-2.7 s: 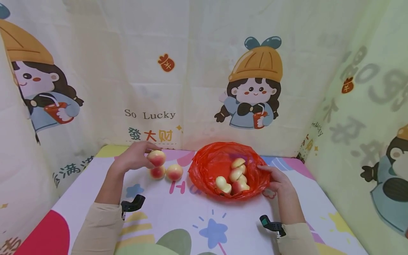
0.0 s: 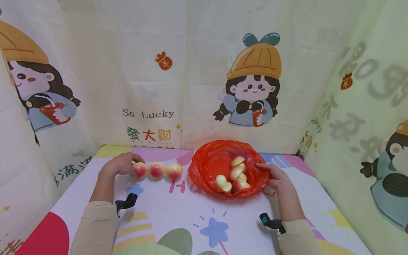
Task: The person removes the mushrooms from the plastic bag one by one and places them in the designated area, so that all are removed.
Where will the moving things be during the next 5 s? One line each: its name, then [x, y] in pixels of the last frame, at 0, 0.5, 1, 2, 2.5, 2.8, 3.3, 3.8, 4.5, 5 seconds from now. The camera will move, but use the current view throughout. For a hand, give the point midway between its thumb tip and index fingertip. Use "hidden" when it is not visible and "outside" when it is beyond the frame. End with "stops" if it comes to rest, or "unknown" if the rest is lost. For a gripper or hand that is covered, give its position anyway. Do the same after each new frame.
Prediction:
left hand: [138, 172] [139, 173] [140, 172] [140, 172] [142, 172] [142, 172] [142, 172] [145, 162] [156, 149] [173, 150]

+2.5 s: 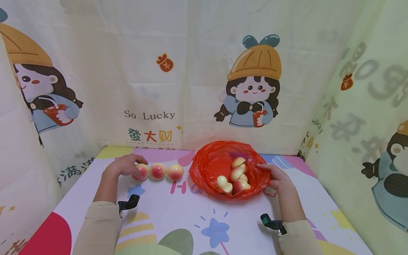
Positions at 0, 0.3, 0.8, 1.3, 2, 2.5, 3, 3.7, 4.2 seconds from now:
left hand: [143, 172] [143, 173] [143, 173] [146, 163] [157, 149] [174, 151] [197, 158] [220, 171] [229, 179]

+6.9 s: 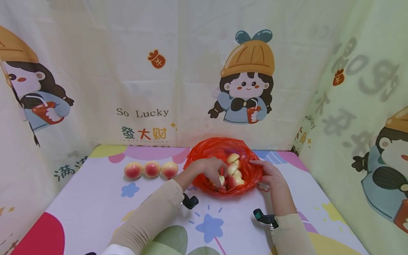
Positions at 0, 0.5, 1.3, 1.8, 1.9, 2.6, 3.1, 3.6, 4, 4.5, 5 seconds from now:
yellow and pink toy peach: [220, 181] [216, 177] [212, 170] [204, 168] [202, 168] [188, 171] [179, 174] [169, 175] [158, 178] [145, 180] [139, 179]
left hand: [223, 185] [222, 180] [218, 173] [209, 171] [207, 170] [193, 173] [184, 176] [172, 178] [161, 179] [147, 180] [141, 179]

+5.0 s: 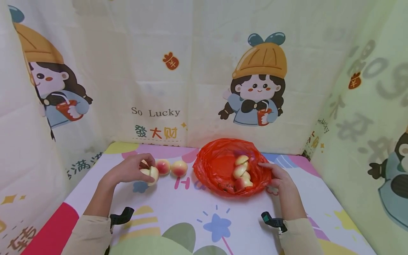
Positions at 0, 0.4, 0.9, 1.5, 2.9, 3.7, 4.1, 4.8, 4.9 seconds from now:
yellow and pink toy peach: [150, 176] [147, 176] [144, 179] [142, 181] [138, 183] [137, 180] stops
left hand: [152, 175] [149, 175] [147, 178] [144, 181] [138, 182] [136, 178] stops

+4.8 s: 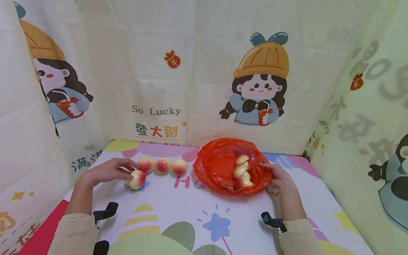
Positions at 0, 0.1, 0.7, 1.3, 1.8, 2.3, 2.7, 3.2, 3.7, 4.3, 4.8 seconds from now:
yellow and pink toy peach: [136, 180] [136, 180] [129, 188] [130, 187] [130, 185] [134, 180] stops
left hand: [134, 175] [134, 175] [133, 175] [131, 183] [130, 184] [133, 179] [133, 178] [134, 177] [134, 177] [133, 175] [134, 164]

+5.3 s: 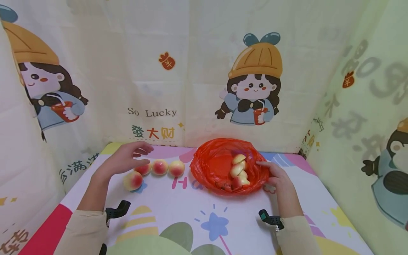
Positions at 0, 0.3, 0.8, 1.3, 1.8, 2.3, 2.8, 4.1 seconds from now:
left hand: [149, 158] [169, 160] [197, 161] [213, 159] [225, 163] [234, 171] [240, 178] [245, 185]

